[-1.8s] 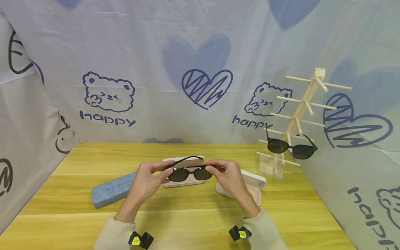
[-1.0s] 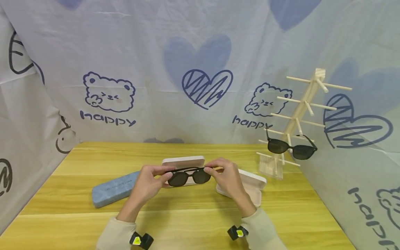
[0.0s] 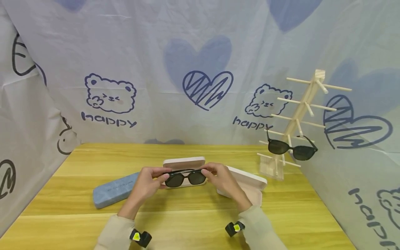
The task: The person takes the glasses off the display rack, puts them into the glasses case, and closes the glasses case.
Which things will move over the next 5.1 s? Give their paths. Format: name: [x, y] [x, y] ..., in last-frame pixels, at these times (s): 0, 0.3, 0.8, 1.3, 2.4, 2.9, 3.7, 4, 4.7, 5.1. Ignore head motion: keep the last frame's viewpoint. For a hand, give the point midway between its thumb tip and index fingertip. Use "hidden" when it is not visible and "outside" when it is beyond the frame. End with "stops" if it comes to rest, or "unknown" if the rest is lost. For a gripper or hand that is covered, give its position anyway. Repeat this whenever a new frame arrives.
left hand: [171, 170] [169, 168] [167, 169] [167, 170] [167, 169] [169, 169] [165, 157] [167, 157] [168, 161] [168, 164]
right hand: [199, 168] [198, 167] [198, 165] [196, 166] [197, 167] [198, 167] [203, 158] [199, 158] [198, 161] [198, 165]

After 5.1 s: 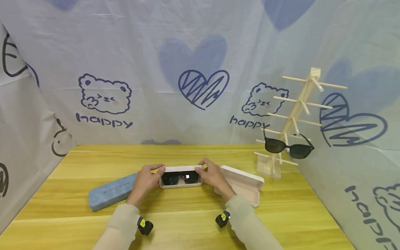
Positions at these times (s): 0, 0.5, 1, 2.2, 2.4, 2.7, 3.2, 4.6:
left hand: [165, 164] [165, 167] [165, 168] [165, 173] [165, 169] [171, 160] [194, 151] [254, 140]
right hand: [195, 165] [195, 168] [196, 170] [197, 173] [198, 170] [202, 162] [218, 147] [299, 138]

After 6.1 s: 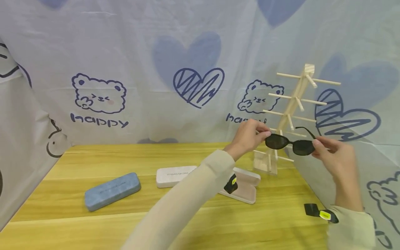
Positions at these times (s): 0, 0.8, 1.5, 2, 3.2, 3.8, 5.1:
black sunglasses: [291, 144] [279, 147] [260, 146] [241, 148] [207, 161] [202, 163] [200, 167]
left hand: [265, 133] [252, 138] [235, 136] [216, 133] [185, 147] [180, 149] [178, 153]
right hand: [308, 139] [296, 139] [277, 138] [258, 139] [222, 150] [216, 151] [210, 162]

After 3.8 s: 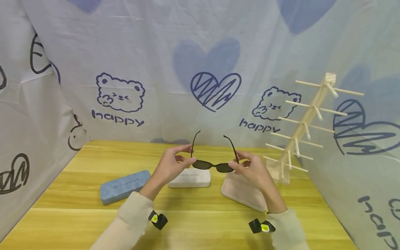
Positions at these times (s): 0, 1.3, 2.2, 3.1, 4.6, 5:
black sunglasses: [214, 165] [211, 170] [211, 170] [212, 170] [213, 173] [218, 174]
left hand: [194, 150] [192, 154] [192, 156] [195, 160] [197, 163] [202, 164]
right hand: [229, 155] [223, 165] [223, 166] [224, 164] [226, 167] [231, 169]

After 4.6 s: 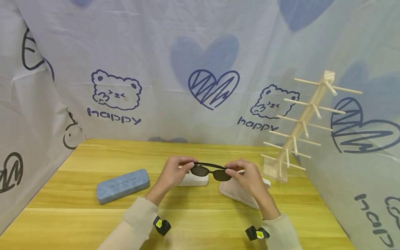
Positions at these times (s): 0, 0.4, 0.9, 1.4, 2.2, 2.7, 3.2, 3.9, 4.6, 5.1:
black sunglasses: [211, 172] [216, 173] [225, 176] [231, 182] [241, 186] [245, 189] stops
left hand: [195, 161] [200, 163] [207, 164] [211, 168] [221, 173] stops
right hand: [224, 166] [229, 168] [238, 170] [245, 175] [255, 183] [259, 188] [260, 190] [258, 189] stops

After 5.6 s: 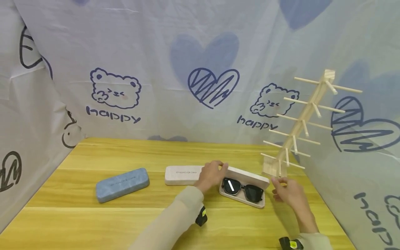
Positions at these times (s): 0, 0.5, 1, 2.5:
left hand: [223, 162] [226, 165] [225, 166] [225, 177]
right hand: [268, 177] [260, 174] [258, 178] [256, 189]

